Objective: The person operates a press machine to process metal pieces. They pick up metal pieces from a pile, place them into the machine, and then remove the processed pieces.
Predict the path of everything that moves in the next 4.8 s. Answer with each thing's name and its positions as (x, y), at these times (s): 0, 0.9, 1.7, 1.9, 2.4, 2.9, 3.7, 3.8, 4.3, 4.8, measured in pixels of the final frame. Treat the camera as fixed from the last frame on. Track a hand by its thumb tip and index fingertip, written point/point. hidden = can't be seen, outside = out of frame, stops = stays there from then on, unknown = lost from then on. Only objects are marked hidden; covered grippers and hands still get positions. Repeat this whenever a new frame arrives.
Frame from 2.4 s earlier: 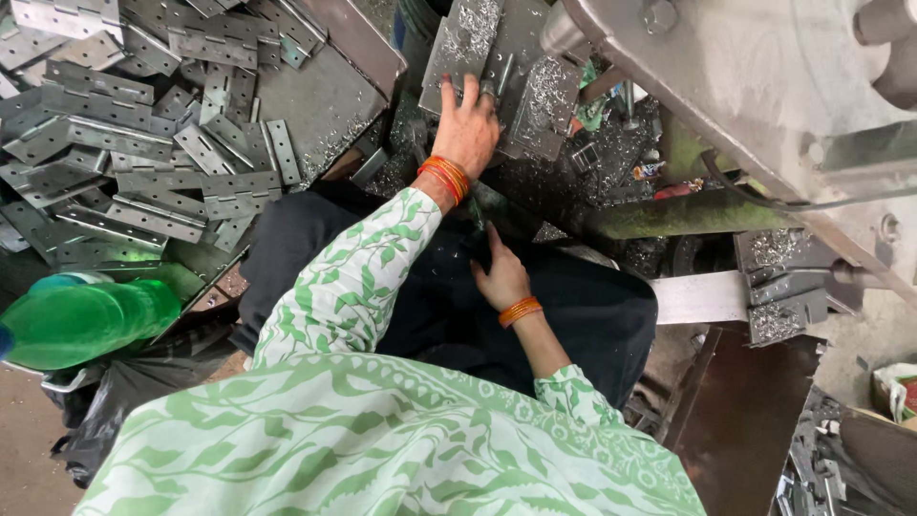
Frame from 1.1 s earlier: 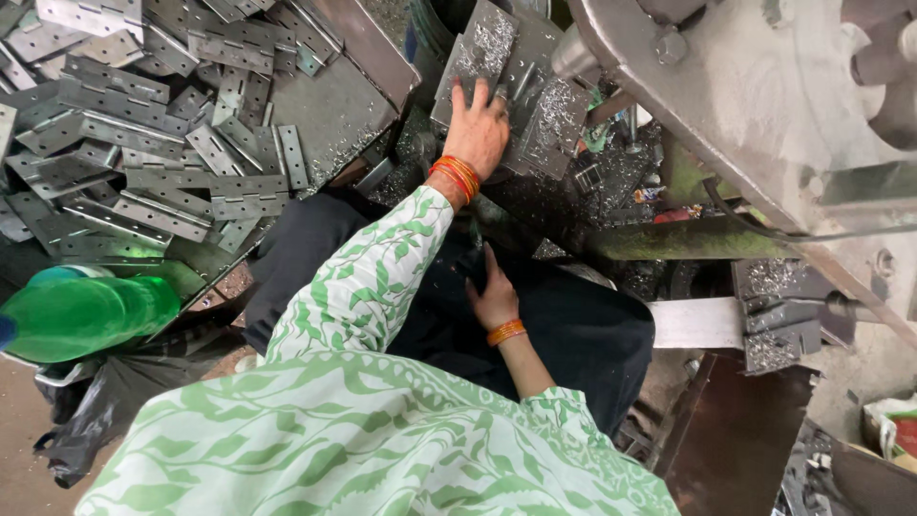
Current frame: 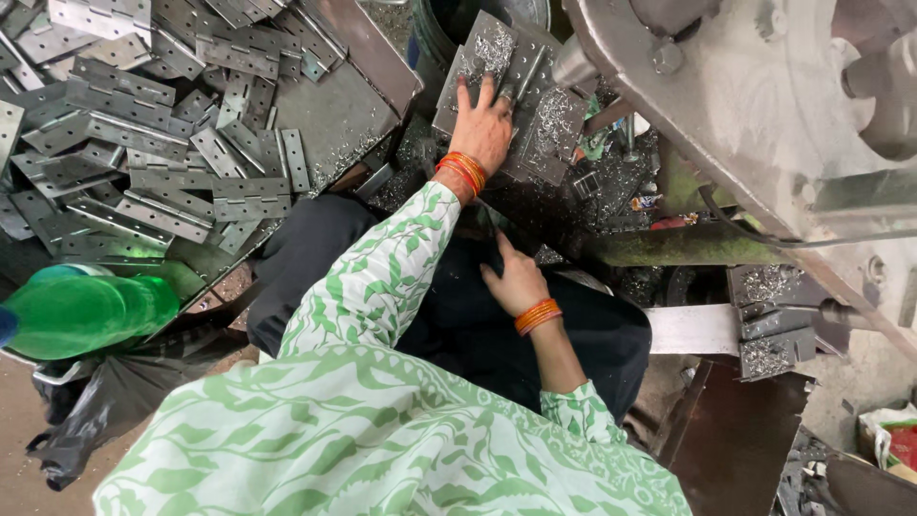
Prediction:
steel hinge: (527, 77) (532, 71) (532, 71) (532, 71) (526, 62) (530, 56) (538, 48) (538, 47) stops
steel hinge: (251, 198) hidden (270, 176) (309, 125) (516, 128) (515, 111) (515, 101) stops
left hand: (503, 129)/(502, 110) (287, 143)/(279, 127) (270, 182)/(287, 163) (292, 148)/(310, 128) (479, 146)/(501, 140) (491, 150)/(486, 140) (494, 144)/(491, 135) (493, 148)/(491, 136) (497, 146)/(491, 133) (498, 137)/(496, 118)

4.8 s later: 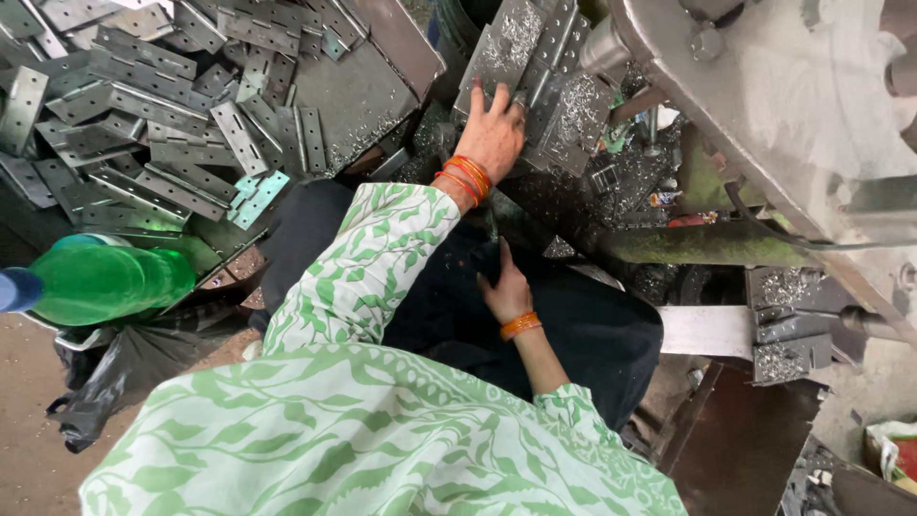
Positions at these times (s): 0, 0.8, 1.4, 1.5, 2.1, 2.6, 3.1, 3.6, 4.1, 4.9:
press lever with cloth-wrapped grip: (490, 241) (505, 227) (503, 229) (504, 222) (495, 233) (512, 219) (516, 217) (526, 238) (526, 238) (507, 221)
steel hinge: (537, 93) (546, 79) (549, 68) (550, 67) (552, 55) (521, 122) (528, 142) (564, 126) (532, 112) (535, 99)
left hand: (514, 134)/(513, 114) (516, 118)/(516, 108) (522, 119)/(521, 103) (518, 115)/(522, 96) (526, 102)/(522, 87) (494, 174)/(490, 163) (507, 153)/(519, 130) (526, 114)/(528, 81) (511, 155)/(510, 136) (513, 139)/(513, 122)
right hand: (482, 277)/(508, 236) (494, 266)/(517, 225) (489, 268)/(514, 225) (495, 262)/(517, 223) (481, 270)/(505, 227) (496, 252)/(520, 213) (509, 234)/(529, 205) (575, 165)/(593, 148) (527, 198)/(541, 161) (497, 259)/(521, 217)

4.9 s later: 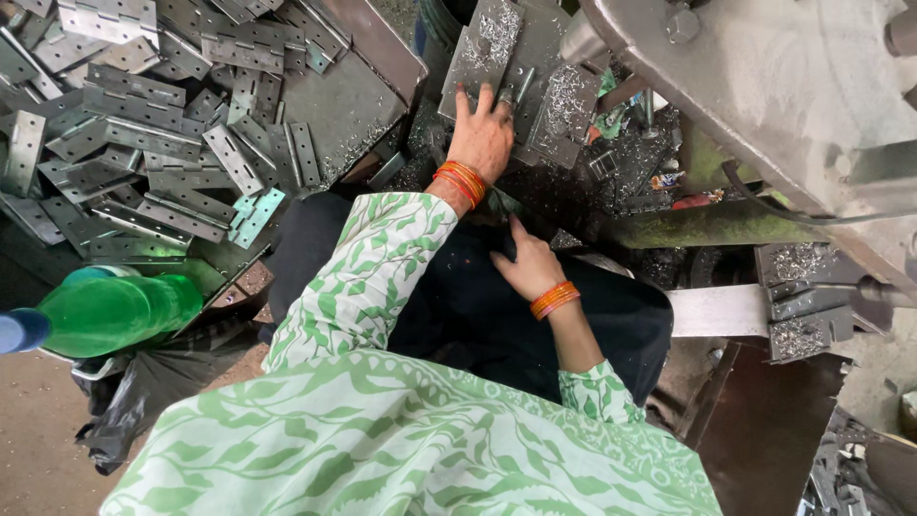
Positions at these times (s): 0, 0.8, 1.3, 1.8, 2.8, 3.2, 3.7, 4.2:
press lever with cloth-wrapped grip: (502, 219) (482, 241) (492, 232) (496, 225) (464, 235) (474, 233) (493, 226) (495, 221)
steel hinge: (521, 93) (525, 76) (526, 65) (530, 56) (522, 63) (522, 63) (522, 63) (527, 51)
steel hinge: (301, 155) (301, 155) (301, 155) (301, 155) (301, 155) (294, 159) (380, 80) (514, 117)
left hand: (503, 136)/(502, 119) (503, 119)/(504, 103) (505, 108)/(502, 100) (506, 110)/(504, 92) (279, 189)/(271, 171) (286, 180)/(262, 152) (364, 92)/(364, 29) (494, 151)/(491, 130)
right hand: (495, 257)/(516, 213) (472, 272)/(493, 231) (483, 268)/(505, 225) (491, 261)/(509, 220) (481, 266)/(493, 225) (482, 271)/(506, 216) (484, 263)/(504, 214) (486, 260)/(505, 209)

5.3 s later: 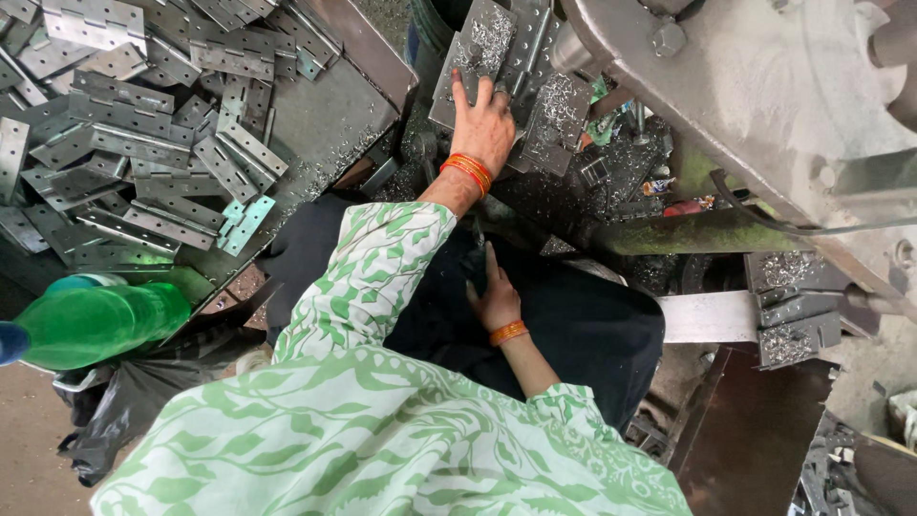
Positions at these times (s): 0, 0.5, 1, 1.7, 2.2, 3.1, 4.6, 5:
press lever with cloth-wrapped grip: (477, 249) (495, 231) (497, 229) (496, 231) (485, 249) (495, 228) (501, 225) (497, 238)
steel hinge: (516, 95) (520, 84) (526, 83) (529, 69) (540, 64) (507, 129) (517, 116) (516, 104)
left hand: (499, 130)/(497, 122) (498, 125)/(500, 110) (499, 117)/(498, 110) (507, 116)/(506, 101) (514, 113)/(508, 102) (483, 173)/(484, 157) (507, 166)/(497, 141) (498, 140)/(497, 128)
right hand: (469, 288)/(494, 244) (489, 272)/(510, 224) (490, 270)/(510, 226) (490, 270)/(509, 226) (476, 285)/(498, 239) (489, 263)/(509, 220) (502, 260)/(518, 220) (491, 282)/(513, 234)

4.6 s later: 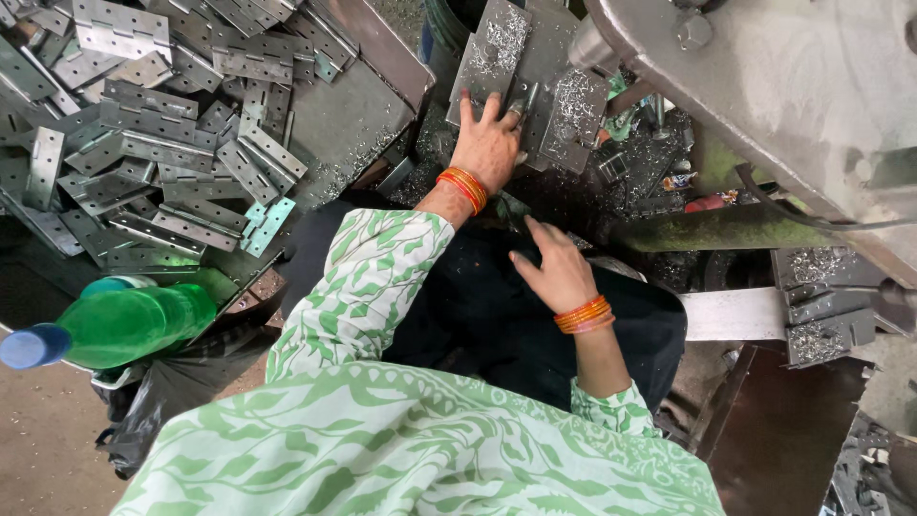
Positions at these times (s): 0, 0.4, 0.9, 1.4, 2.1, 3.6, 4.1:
press lever with cloth-wrapped grip: (513, 219) (509, 232) (509, 226) (492, 238) (501, 237) (483, 235) (481, 234)
steel hinge: (529, 107) (528, 95) (531, 85) (529, 70) (542, 57) stops
left hand: (519, 158)/(509, 133) (509, 132)/(509, 119) (507, 130)/(509, 116) (509, 107)/(510, 92) (513, 118)/(517, 98) (269, 193)/(260, 182) (276, 185)/(272, 165)
right hand: (514, 254)/(531, 213) (502, 276)/(525, 227) (500, 269)/(521, 222) (489, 280)/(510, 234) (489, 271)/(513, 227) (495, 266)/(506, 224) (493, 266)/(504, 225)

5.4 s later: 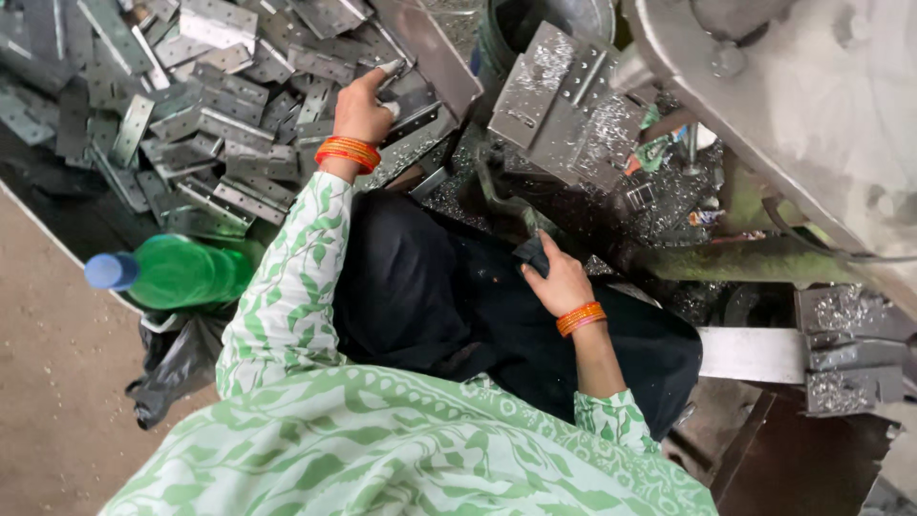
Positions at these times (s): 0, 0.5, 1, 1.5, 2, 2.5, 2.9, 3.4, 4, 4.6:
steel hinge: (587, 77) (585, 70) (583, 68) (588, 55) (598, 49) (600, 45) hidden hidden hidden hidden
steel hinge: (408, 103) (564, 131) (561, 119) (567, 107) (572, 102) (577, 95) (581, 87) (585, 77) (591, 71) (566, 109)
left hand: (388, 107)/(389, 65) (545, 158)/(545, 137) (543, 164)/(542, 150) (546, 151)/(543, 140) (545, 139)/(545, 128) (552, 134)/(555, 124) (556, 118)/(556, 109) (559, 125)/(558, 111) (562, 113)/(563, 104) (529, 180)/(536, 158)
right hand: (523, 267)/(542, 227) (528, 265)/(548, 224) (522, 262)/(544, 219) (505, 283)/(532, 240) (521, 271)/(548, 230) (509, 283)/(536, 240) (514, 279)/(538, 239) (525, 267)/(548, 228) (509, 282)/(537, 238) (522, 262)/(545, 222)

